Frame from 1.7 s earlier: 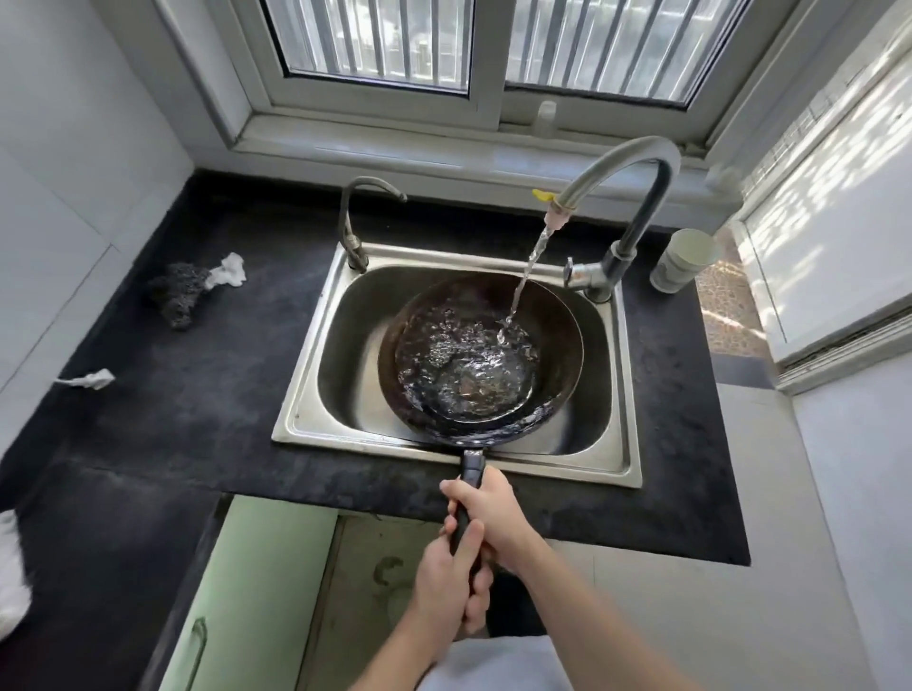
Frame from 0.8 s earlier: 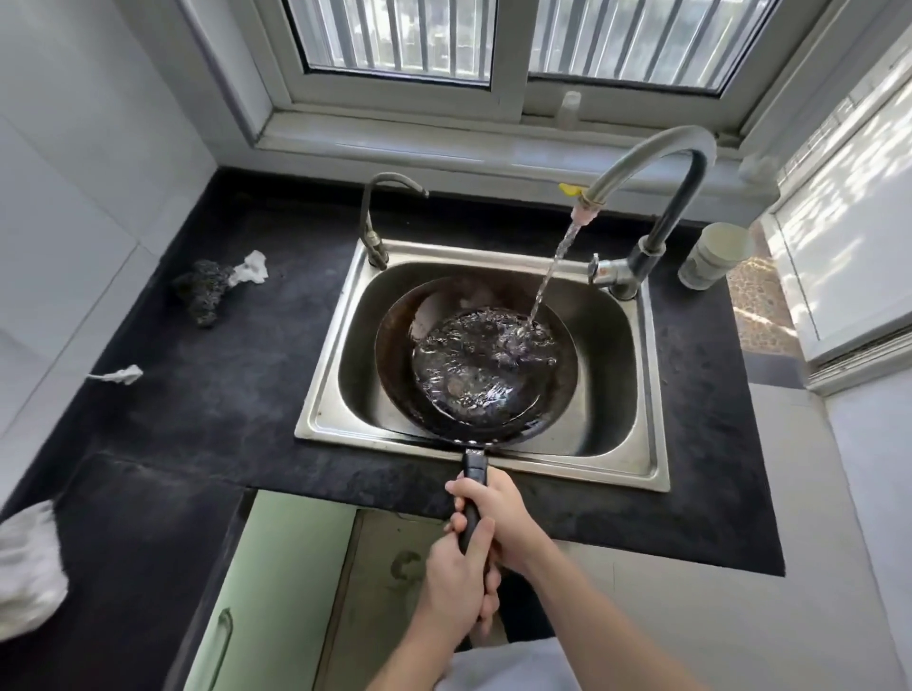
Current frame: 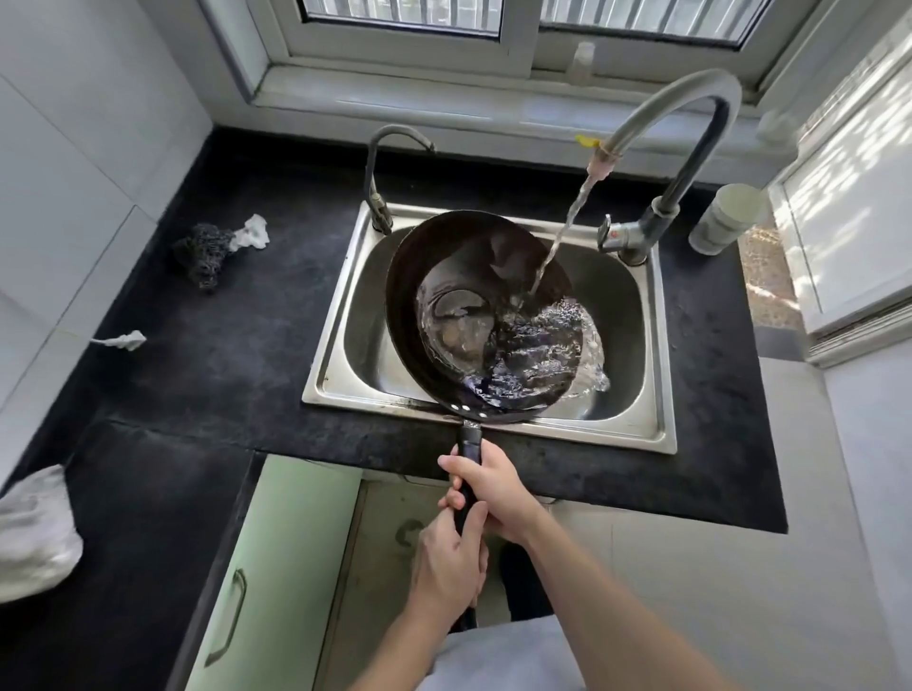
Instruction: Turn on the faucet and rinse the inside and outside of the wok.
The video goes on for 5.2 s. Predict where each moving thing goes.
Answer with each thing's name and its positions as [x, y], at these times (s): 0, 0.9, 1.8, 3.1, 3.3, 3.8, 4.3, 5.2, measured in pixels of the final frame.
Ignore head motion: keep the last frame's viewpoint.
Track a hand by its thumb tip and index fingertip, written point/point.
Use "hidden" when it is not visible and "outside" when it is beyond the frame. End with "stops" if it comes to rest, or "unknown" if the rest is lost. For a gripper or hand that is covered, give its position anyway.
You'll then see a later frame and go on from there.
dark wok with black handle: [484, 316] [504, 328] [513, 339] [526, 325] [521, 325] [495, 321] [501, 316] [456, 294]
left hand: [477, 506]/[479, 546] [493, 470]/[500, 526] [501, 458]/[515, 502] [519, 471]/[526, 511] [530, 484]/[543, 538] [506, 496]/[509, 529] [494, 489]/[493, 492] [486, 472]/[501, 493]
right hand: [439, 464]/[453, 462] [455, 444]/[474, 457] [471, 447]/[481, 455] [486, 447]/[500, 446] [499, 457]/[512, 453] [464, 460]/[475, 456] [464, 451]/[475, 448] [437, 438]/[440, 438]

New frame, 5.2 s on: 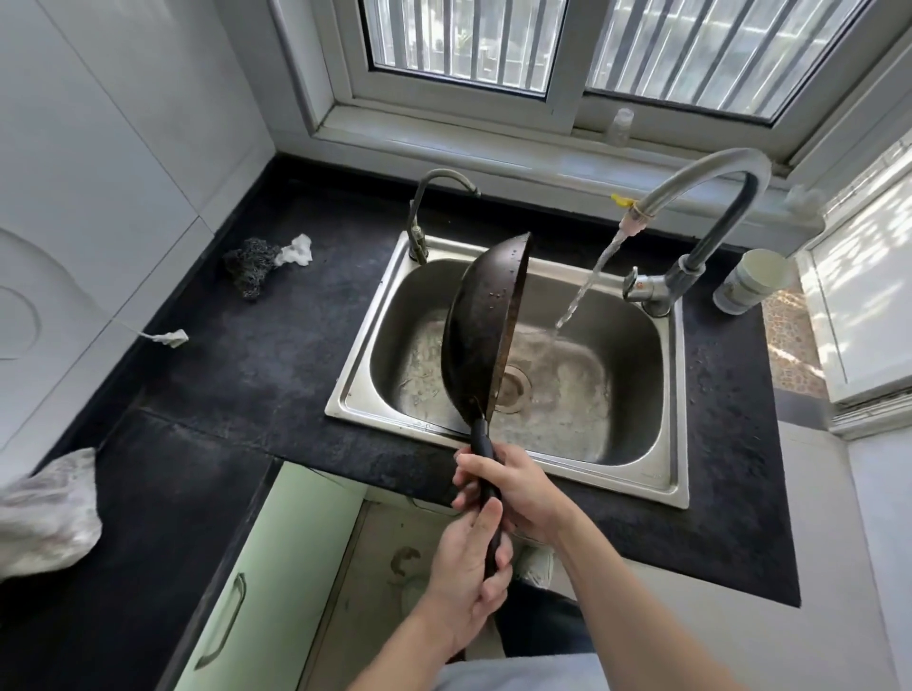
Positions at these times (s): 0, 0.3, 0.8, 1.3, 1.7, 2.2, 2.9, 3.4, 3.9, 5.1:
dark wok with black handle: [486, 328] [503, 339] [511, 374] [510, 390] [526, 376] [544, 346] [503, 345] [540, 360] [582, 363] [569, 364]
left hand: [498, 503]/[510, 526] [504, 500]/[505, 527] [522, 523]/[518, 529] [513, 523]/[511, 543] [520, 520]/[522, 544] [536, 491]/[539, 509] [511, 482]/[516, 512] [526, 478]/[523, 505] [549, 474]/[531, 475] [542, 480]/[549, 504]
right hand: [453, 464]/[455, 465] [449, 463]/[462, 457] [466, 470]/[467, 472] [466, 481]/[475, 494] [478, 468]/[491, 488] [497, 442]/[508, 461] [473, 435]/[490, 457] [497, 429]/[511, 457] [532, 418]/[536, 441] [513, 438]/[523, 451]

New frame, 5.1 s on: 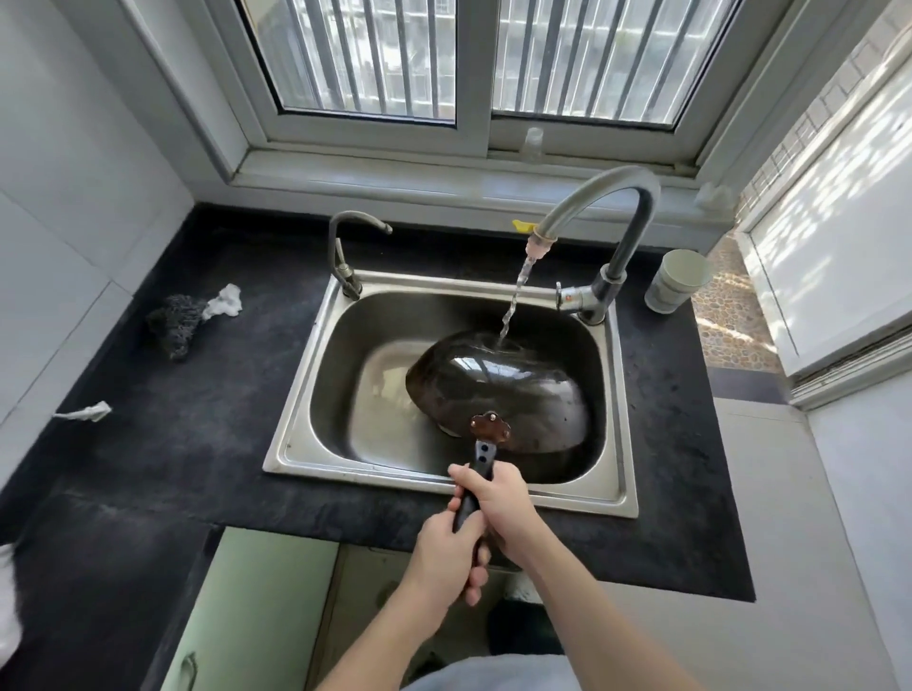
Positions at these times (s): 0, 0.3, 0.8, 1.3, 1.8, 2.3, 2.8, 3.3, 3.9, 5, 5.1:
dark wok with black handle: [497, 392] [479, 366] [463, 367] [465, 374] [472, 373] [461, 379] [482, 381] [506, 385] [496, 408] [465, 369] [458, 374]
left hand: [479, 516]/[489, 540] [483, 478]/[494, 489] [462, 488]/[473, 500] [466, 510]/[467, 523] [473, 522]/[472, 532] [478, 530]/[471, 537] [465, 533]/[444, 519] [478, 533]/[458, 523] [488, 556]/[481, 568] [461, 502]/[451, 512] [455, 510]/[444, 521]
right hand: [451, 474]/[461, 486] [448, 457]/[464, 459] [423, 464]/[443, 476] [422, 478]/[438, 489] [424, 478]/[439, 486] [430, 476]/[437, 482] [437, 464]/[450, 488] [455, 469]/[469, 487] [453, 494]/[461, 503] [414, 464]/[432, 474] [405, 470]/[422, 480]

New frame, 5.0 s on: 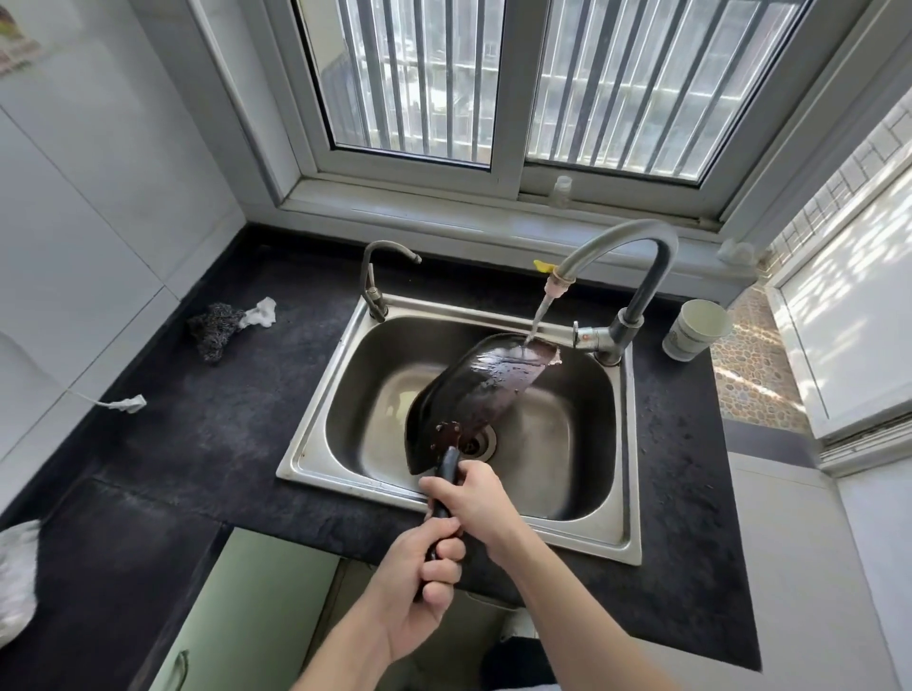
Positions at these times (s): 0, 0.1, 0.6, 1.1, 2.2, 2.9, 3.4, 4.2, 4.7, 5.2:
dark wok with black handle: [477, 396] [471, 400] [461, 419] [507, 414] [468, 412] [478, 403] [482, 397] [473, 405] [458, 410] [404, 408]
left hand: [461, 525]/[450, 534] [455, 533]/[443, 541] [435, 573]/[432, 581] [435, 537]/[421, 543] [453, 571]/[457, 581] [466, 563]/[465, 595] [466, 555]/[465, 587] [458, 560]/[463, 593] [441, 578]/[442, 623] [384, 587]/[392, 604]
right hand: [420, 483]/[436, 495] [410, 488]/[426, 501] [418, 502]/[416, 510] [425, 503]/[418, 512] [419, 539]/[427, 563] [574, 340]/[592, 339] [583, 318]/[610, 316] [452, 510]/[451, 536] [413, 530]/[425, 550] [352, 536]/[368, 550]

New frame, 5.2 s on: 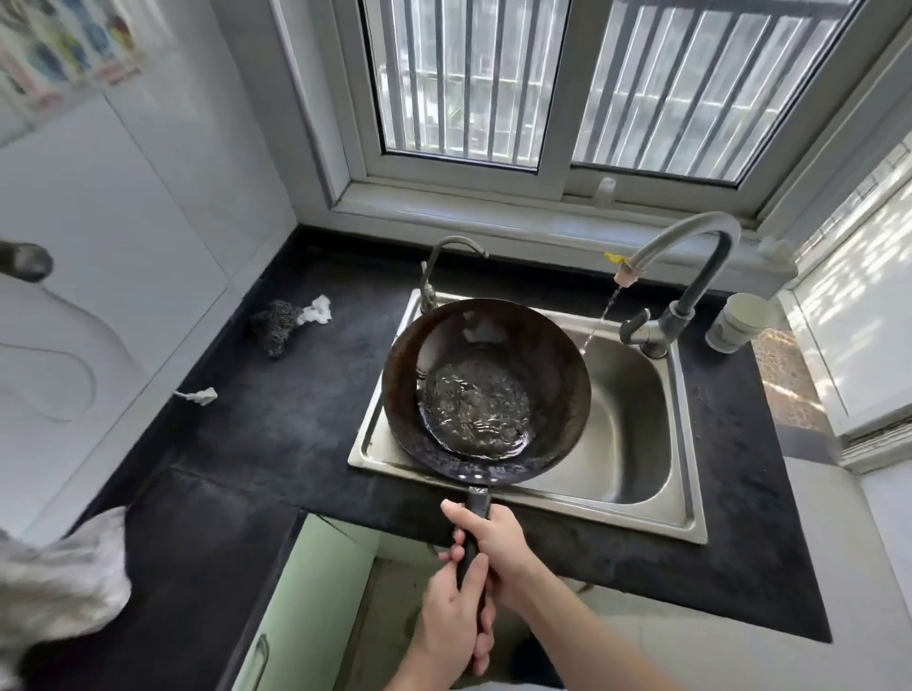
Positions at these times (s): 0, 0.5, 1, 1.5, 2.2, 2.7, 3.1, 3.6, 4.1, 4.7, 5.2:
dark wok with black handle: [486, 392] [528, 397] [499, 383] [528, 378] [536, 400] [547, 385] [548, 381] [530, 356] [549, 366] [554, 374] [554, 375]
left hand: [479, 560]/[491, 574] [511, 559]/[523, 588] [496, 547]/[499, 566] [514, 537]/[516, 530] [531, 560]/[516, 567] [531, 550]/[531, 550] [534, 556]/[511, 531] [551, 532]/[577, 577] [543, 554]/[557, 594] [548, 556]/[543, 582] [554, 554]/[559, 587]
right hand: [442, 514]/[459, 526] [480, 517]/[497, 529] [459, 509]/[476, 520] [480, 500]/[493, 508] [492, 521]/[507, 531] [486, 505]/[502, 523] [491, 519]/[507, 527] [505, 518]/[527, 524] [502, 513]/[522, 524] [505, 515]/[525, 531] [507, 521]/[525, 527]

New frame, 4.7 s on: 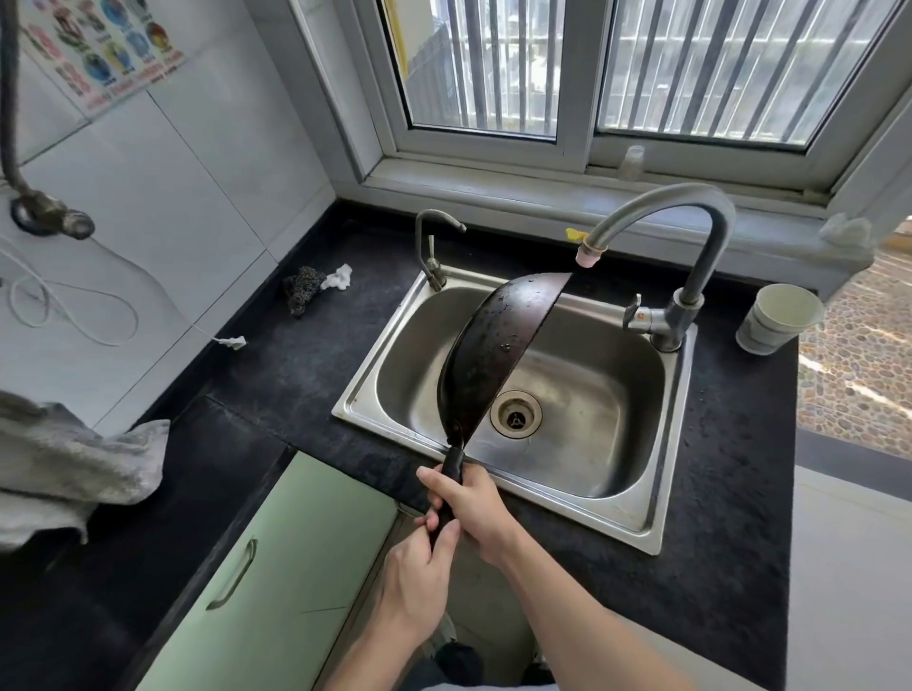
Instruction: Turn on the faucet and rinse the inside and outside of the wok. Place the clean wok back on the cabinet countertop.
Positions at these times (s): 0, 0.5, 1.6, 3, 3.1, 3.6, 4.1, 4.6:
dark wok with black handle: [496, 352] [495, 352] [479, 348] [436, 375] [433, 381] [458, 393] [414, 402] [257, 552]
left hand: [447, 521]/[448, 546] [453, 521]/[458, 553] [442, 527]/[445, 563] [408, 559]/[394, 604] [402, 565]/[386, 616] [397, 563]/[390, 602] [404, 581]/[409, 631] outside
right hand: [417, 477]/[435, 495] [418, 483]/[437, 491] [407, 488]/[424, 498] [367, 490]/[380, 505] [365, 494]/[376, 508] [382, 507]/[392, 518] [374, 539]/[387, 548] outside

